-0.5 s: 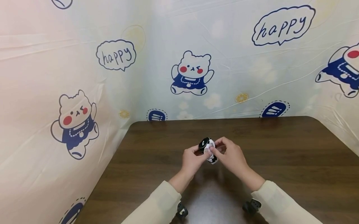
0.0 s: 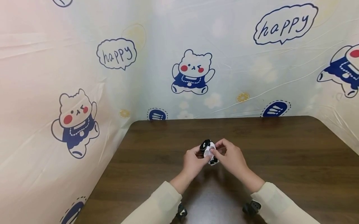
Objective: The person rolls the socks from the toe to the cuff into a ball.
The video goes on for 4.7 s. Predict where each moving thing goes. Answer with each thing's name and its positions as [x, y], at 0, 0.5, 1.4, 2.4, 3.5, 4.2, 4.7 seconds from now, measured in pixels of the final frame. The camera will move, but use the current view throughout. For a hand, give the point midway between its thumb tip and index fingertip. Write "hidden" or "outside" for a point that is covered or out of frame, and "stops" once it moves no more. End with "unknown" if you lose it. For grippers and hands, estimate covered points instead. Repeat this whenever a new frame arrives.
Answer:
black-and-white rolled socks: [209, 152] [209, 155] [213, 162] [216, 164] [215, 164] [213, 160] [214, 160]
left hand: [205, 153] [202, 156] [202, 161] [207, 165] [202, 157] [200, 155] [208, 156]
right hand: [208, 150] [210, 151] [212, 157] [209, 153] stops

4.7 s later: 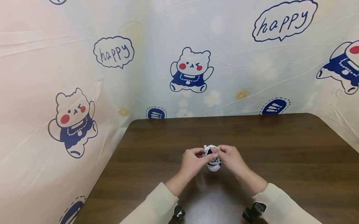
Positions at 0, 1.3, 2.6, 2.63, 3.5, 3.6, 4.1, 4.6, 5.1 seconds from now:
right hand: [207, 153] [213, 160] [217, 165] [216, 165] [212, 163] stops

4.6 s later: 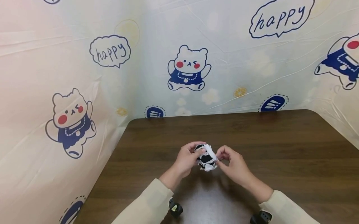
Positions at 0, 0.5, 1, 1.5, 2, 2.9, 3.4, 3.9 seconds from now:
black-and-white rolled socks: [206, 157] [206, 159] [209, 160] [210, 157] [210, 154] [215, 142] [215, 145] [214, 150]
left hand: [201, 148] [202, 147] [206, 150] [207, 146] [205, 142] [206, 142] [205, 144] [205, 148]
right hand: [212, 160] [209, 160] [209, 156] [210, 150] [209, 151] [215, 138] [214, 141] [213, 145]

